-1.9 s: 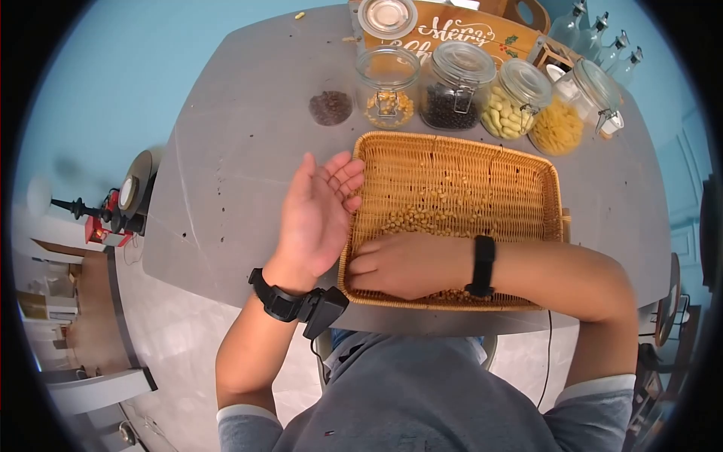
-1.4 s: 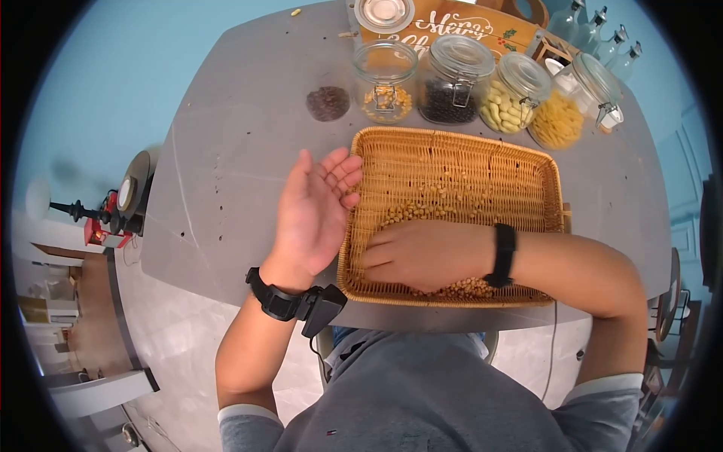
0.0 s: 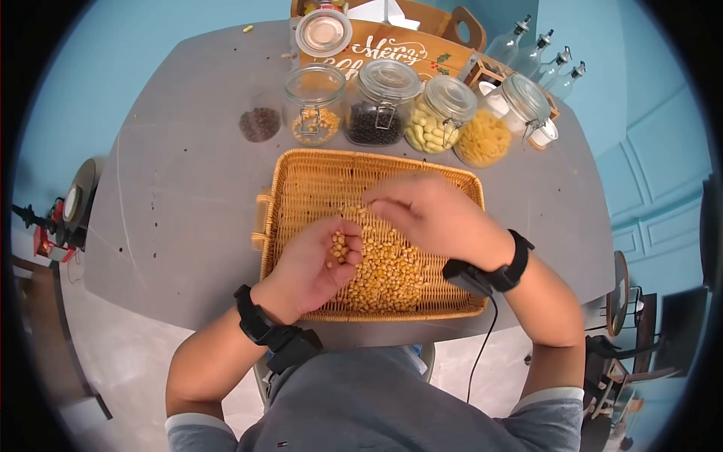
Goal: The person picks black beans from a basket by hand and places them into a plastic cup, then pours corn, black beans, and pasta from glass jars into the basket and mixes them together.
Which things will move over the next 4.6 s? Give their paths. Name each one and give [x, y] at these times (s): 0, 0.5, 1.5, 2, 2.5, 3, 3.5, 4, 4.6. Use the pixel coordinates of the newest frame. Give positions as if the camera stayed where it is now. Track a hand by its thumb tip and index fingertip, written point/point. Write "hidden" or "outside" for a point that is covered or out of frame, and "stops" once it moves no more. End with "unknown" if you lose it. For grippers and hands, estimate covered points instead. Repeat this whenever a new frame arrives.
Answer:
handful of corn kernels: [338, 245] [325, 242] [345, 224] [362, 238] [346, 228] [346, 232] [346, 222] [353, 211] [350, 217]
left hand: [342, 219]/[357, 228] [325, 216]/[338, 226] [344, 197]/[356, 209] [360, 202]/[374, 215] [350, 202]/[358, 215] [350, 204]/[359, 217] [350, 193]/[360, 204] [354, 180]/[364, 193] [348, 186]/[358, 199]
right hand: [376, 230]/[360, 212] [393, 251]/[368, 231] [386, 278]/[382, 252] [373, 236]/[365, 225] [410, 276]/[406, 247] [391, 254]/[382, 245] [401, 221]/[394, 217] [411, 252]/[411, 248] [401, 216]/[402, 213]

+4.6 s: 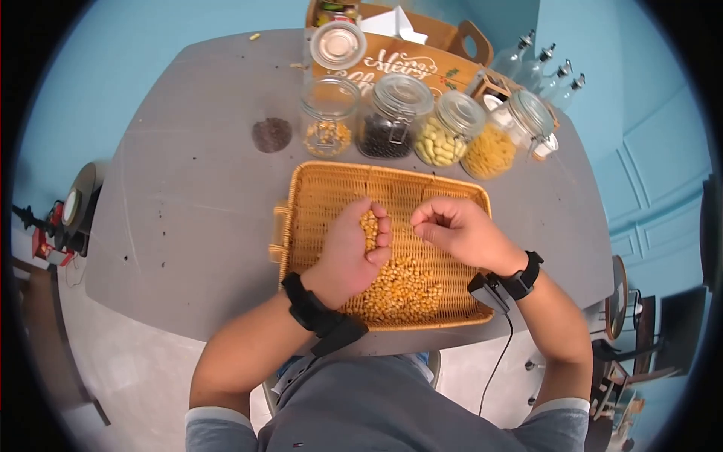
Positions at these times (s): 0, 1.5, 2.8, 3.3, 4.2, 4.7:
handful of corn kernels: [368, 229] [411, 217] hidden hidden hidden hidden
left hand: [366, 200]/[376, 213] [427, 184]/[441, 158] [264, 213]/[289, 214] [331, 230]/[337, 221] [328, 229]/[336, 227] [349, 226]/[374, 238]
right hand: [418, 229]/[419, 226] [416, 182]/[404, 174] [300, 70]/[313, 92] [376, 212]/[354, 198] [371, 284]/[365, 261] [361, 266]/[355, 257]

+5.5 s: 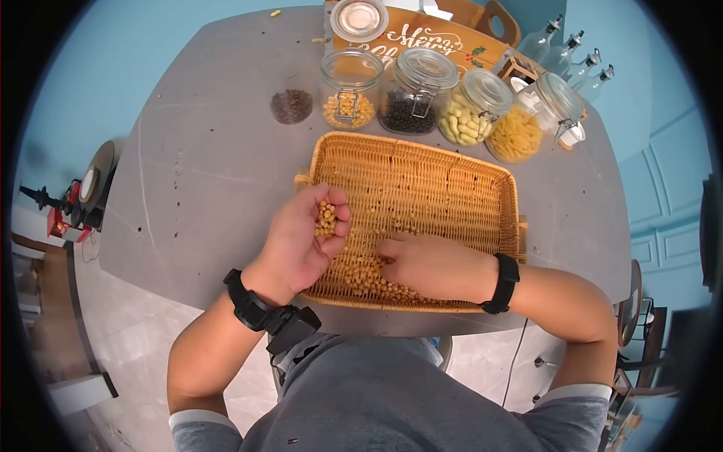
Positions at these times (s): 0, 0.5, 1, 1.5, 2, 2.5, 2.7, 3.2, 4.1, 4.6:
handful of corn kernels: [325, 219] [367, 259] [324, 238] [322, 221] [336, 215] [384, 216] [387, 219] [400, 226] [437, 212] [364, 48]
left hand: [325, 185]/[338, 200] [368, 214]/[390, 222] [322, 205]/[336, 217] [319, 187]/[334, 199] [335, 181]/[350, 193] [386, 188]/[396, 199] [390, 193]/[400, 203] [406, 194]/[421, 204] [368, 159]/[400, 163] [337, 176]/[360, 183]
right hand: [406, 283]/[389, 273] [384, 255]/[373, 250] [358, 212]/[344, 203] [377, 282]/[360, 277] [376, 301]/[361, 297] [428, 293]/[423, 281] [430, 283]/[427, 275] [431, 210]/[423, 208] [454, 183]/[439, 176] [369, 12]/[358, 22]

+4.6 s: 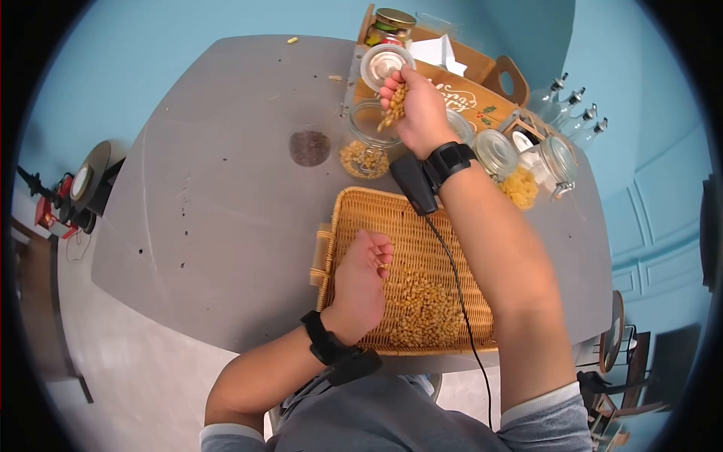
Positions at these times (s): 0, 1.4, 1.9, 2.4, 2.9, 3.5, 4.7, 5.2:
handful of corn kernels: hidden hidden hidden hidden [454, 296] [416, 281] [453, 265] [435, 286]
left hand: [362, 231]/[383, 239] [347, 226]/[366, 230] unknown
right hand: [404, 68]/[392, 77] [404, 279]/[385, 266] [432, 289]/[414, 274] [443, 318]/[443, 287] [450, 310]/[443, 299] [442, 327]/[443, 300] [468, 254]/[453, 254] [453, 260]/[440, 252]

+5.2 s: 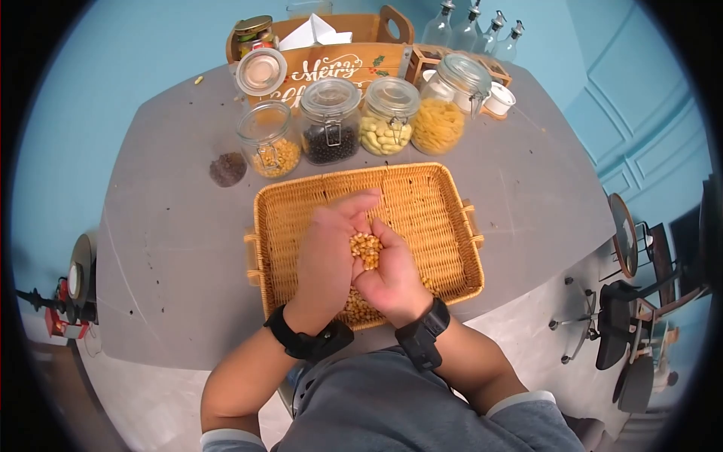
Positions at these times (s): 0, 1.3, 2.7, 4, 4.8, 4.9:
handful of corn kernels: hidden hidden [377, 280] [341, 252] [341, 236] [354, 227]
left hand: [339, 211]/[375, 208] [275, 216]/[298, 214] [318, 211]/[341, 220] [342, 224]/[349, 235] [341, 211]/[355, 220] [341, 199]/[359, 210]
right hand: [375, 218]/[354, 215] [225, 110]/[243, 122] [384, 290]/[374, 283] [386, 294]/[381, 287] [392, 204]/[374, 210] [386, 213]/[363, 219]

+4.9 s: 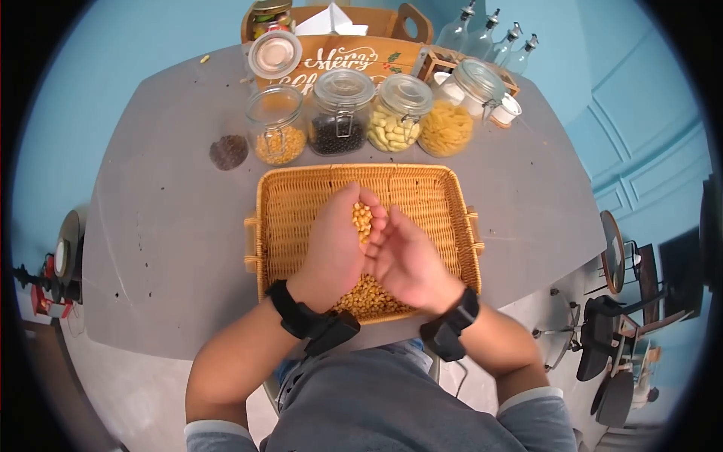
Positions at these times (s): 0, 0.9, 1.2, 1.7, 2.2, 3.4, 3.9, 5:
handful of corn kernels: [361, 221] [308, 79] [260, 98] hidden hidden hidden hidden hidden
left hand: [351, 192]/[369, 204] [280, 192]/[306, 189] [280, 196]/[308, 194] [279, 195]/[304, 194] [281, 195]/[305, 193] [312, 195]/[335, 207] [345, 206]/[354, 214] [341, 212]/[351, 223]
right hand: [394, 210]/[371, 214] [319, 49]/[302, 58] [252, 59]/[250, 80] [325, 145]/[325, 143] [393, 260]/[383, 258] [375, 295]/[372, 291] [356, 238]/[349, 232] [392, 273]/[379, 276]

